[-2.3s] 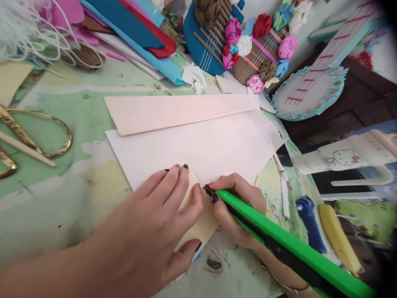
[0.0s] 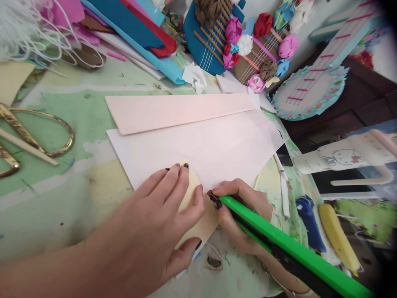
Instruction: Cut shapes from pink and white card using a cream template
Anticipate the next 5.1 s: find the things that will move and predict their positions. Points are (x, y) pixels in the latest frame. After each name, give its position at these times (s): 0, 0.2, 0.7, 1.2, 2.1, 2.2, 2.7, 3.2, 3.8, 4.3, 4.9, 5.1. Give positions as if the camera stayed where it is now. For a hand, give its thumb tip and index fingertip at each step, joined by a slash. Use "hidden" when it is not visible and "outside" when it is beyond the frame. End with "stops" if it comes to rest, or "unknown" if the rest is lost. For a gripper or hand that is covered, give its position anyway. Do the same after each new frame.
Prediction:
green utility knife: (282, 250) (283, 251) (280, 256) (279, 256) (279, 258) (281, 259) (282, 260) (288, 262) (290, 264) (294, 267) stops
left hand: (185, 236)/(186, 195) (186, 235)/(187, 194) (186, 236)/(186, 197) (183, 237)/(186, 200) (186, 240)/(188, 201) (186, 239)/(188, 201) (186, 239)/(190, 201) (186, 235)/(192, 207) (188, 236)/(193, 207) stops
right hand: (209, 206)/(203, 198) (211, 205)/(203, 197) (209, 209)/(204, 203) (208, 209)/(204, 202) (212, 214)/(209, 208) (213, 213)/(209, 210) (214, 215)/(210, 211) (217, 218)/(213, 214) (215, 217)/(211, 213) (217, 218)/(213, 215) (216, 220)/(213, 215) (217, 222)/(213, 217)

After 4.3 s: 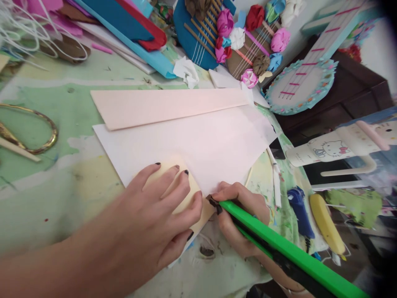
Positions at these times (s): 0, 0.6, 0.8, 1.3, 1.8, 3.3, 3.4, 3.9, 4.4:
green utility knife: (278, 249) (277, 249) (278, 251) (281, 254) (284, 257) (288, 261) stops
left hand: (179, 224)/(184, 200) (178, 228)/(186, 202) (178, 228)/(186, 202) (178, 226)/(186, 201) (178, 228)/(185, 201) (178, 230)/(188, 205) stops
right hand: (208, 209)/(203, 206) (208, 211)/(203, 206) (208, 212)/(204, 207) (211, 214)/(205, 209) (212, 214)/(206, 211) (218, 219)/(211, 218) (218, 218)/(211, 217) (219, 220)/(212, 221) (220, 224)/(212, 220)

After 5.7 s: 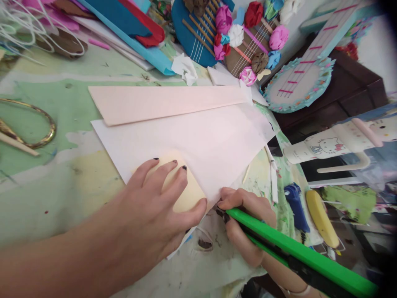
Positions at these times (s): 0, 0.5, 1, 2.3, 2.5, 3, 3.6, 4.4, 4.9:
green utility knife: (290, 252) (305, 167) (188, 111) (183, 120) stops
cream card template: (181, 204) (176, 200) (185, 196) stops
left hand: (176, 225)/(189, 202) (178, 225)/(184, 188) (181, 220)/(177, 180) (178, 213)/(179, 181) stops
right hand: (220, 219)/(213, 217) (222, 159)/(215, 144) (129, 144)/(128, 130) (131, 159)/(121, 148) (132, 161)/(122, 149) (133, 161)/(123, 150) (134, 159)/(127, 146) stops

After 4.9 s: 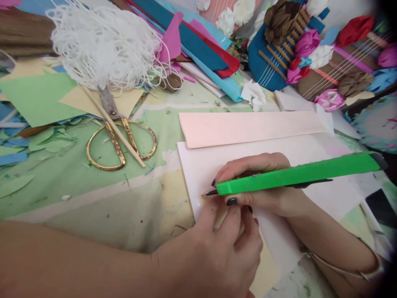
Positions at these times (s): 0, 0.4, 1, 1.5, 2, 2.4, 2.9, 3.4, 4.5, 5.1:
green utility knife: (296, 175) (296, 176) (299, 173) (300, 172) (300, 172) (300, 168) (302, 171) stops
right hand: (214, 202)/(205, 184) (215, 201)/(206, 184) (215, 198)/(209, 181) (215, 198)/(211, 181) (216, 197)/(213, 180) (218, 192)/(216, 178) (218, 196)/(215, 180) (220, 199)/(214, 182) (222, 196)/(217, 181) (223, 195)/(219, 179)

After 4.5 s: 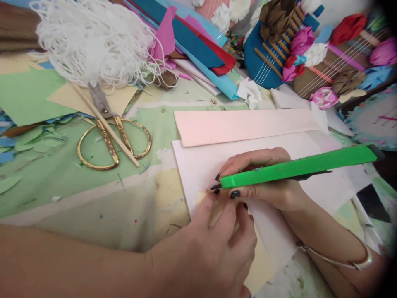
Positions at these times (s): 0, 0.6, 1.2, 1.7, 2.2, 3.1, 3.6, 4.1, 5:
green utility knife: (296, 168) (296, 167) (298, 167) (300, 165) (302, 164) (305, 160) (306, 161) (307, 159) (310, 158)
right hand: (217, 193)/(212, 179) (217, 193)/(214, 177) (219, 190)/(216, 176) (220, 190)/(218, 174) (222, 188)/(219, 173) (231, 187)/(224, 170) (229, 185)/(226, 170) (233, 186)/(228, 169) (237, 185)/(231, 168)

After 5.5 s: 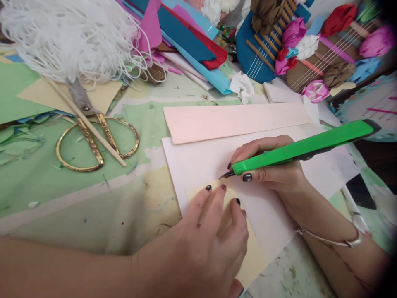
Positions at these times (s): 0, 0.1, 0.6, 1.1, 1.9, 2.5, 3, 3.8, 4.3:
green utility knife: (300, 148) (301, 147) (301, 146) (302, 146) (304, 145) (305, 144) (306, 143) (307, 135) (311, 133)
cream card template: (246, 249) (246, 249) (245, 249) (245, 249) (245, 249) (245, 249) (246, 250) (246, 256) (233, 266)
left hand: (230, 273)/(229, 224) (231, 275)/(229, 225) (229, 275)/(229, 224) (231, 275)/(230, 224) (230, 273)/(230, 222) (230, 275)/(230, 223) (230, 277)/(229, 224) (225, 279)/(231, 229) outside/(243, 244)
right hand: (230, 179)/(226, 161) (231, 178)/(225, 161) (233, 177)/(228, 159) (235, 176)/(229, 158) (239, 173)/(232, 158) (241, 174)/(234, 157) (244, 172)/(235, 157) (253, 144)/(251, 142) (258, 128)/(247, 132)

